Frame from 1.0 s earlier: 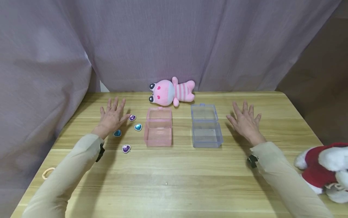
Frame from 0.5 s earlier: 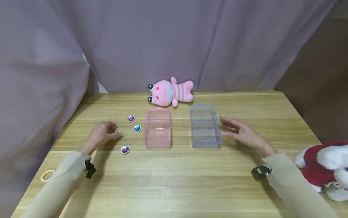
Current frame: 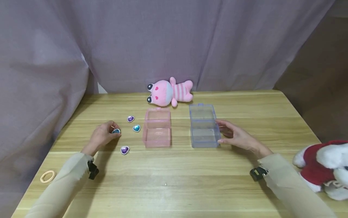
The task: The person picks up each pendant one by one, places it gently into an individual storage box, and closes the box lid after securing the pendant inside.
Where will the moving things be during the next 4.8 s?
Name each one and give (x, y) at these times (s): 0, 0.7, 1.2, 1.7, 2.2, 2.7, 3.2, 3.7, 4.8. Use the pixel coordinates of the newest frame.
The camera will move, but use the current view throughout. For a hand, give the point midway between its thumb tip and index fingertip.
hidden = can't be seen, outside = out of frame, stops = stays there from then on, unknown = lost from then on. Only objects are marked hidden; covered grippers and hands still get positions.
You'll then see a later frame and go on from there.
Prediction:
blue heart pendant: (116, 132) (163, 119) (202, 127) (211, 131) (213, 138) (214, 142) stops
left hand: (126, 132) (169, 116) (207, 124) (215, 130) (218, 136) (217, 139) (216, 140) (214, 137) (143, 127)

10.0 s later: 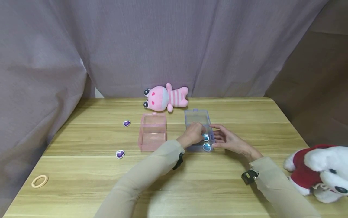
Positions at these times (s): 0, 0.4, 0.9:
left hand: (208, 137) (206, 128) (148, 120)
right hand: (216, 135) (219, 131) (194, 127)

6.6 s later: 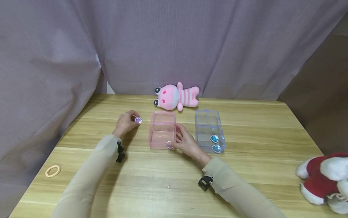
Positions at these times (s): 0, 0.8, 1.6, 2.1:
purple heart pendant: (138, 121) (159, 122) (167, 131) (170, 133)
left hand: (145, 121) (164, 121) (172, 130) (175, 132)

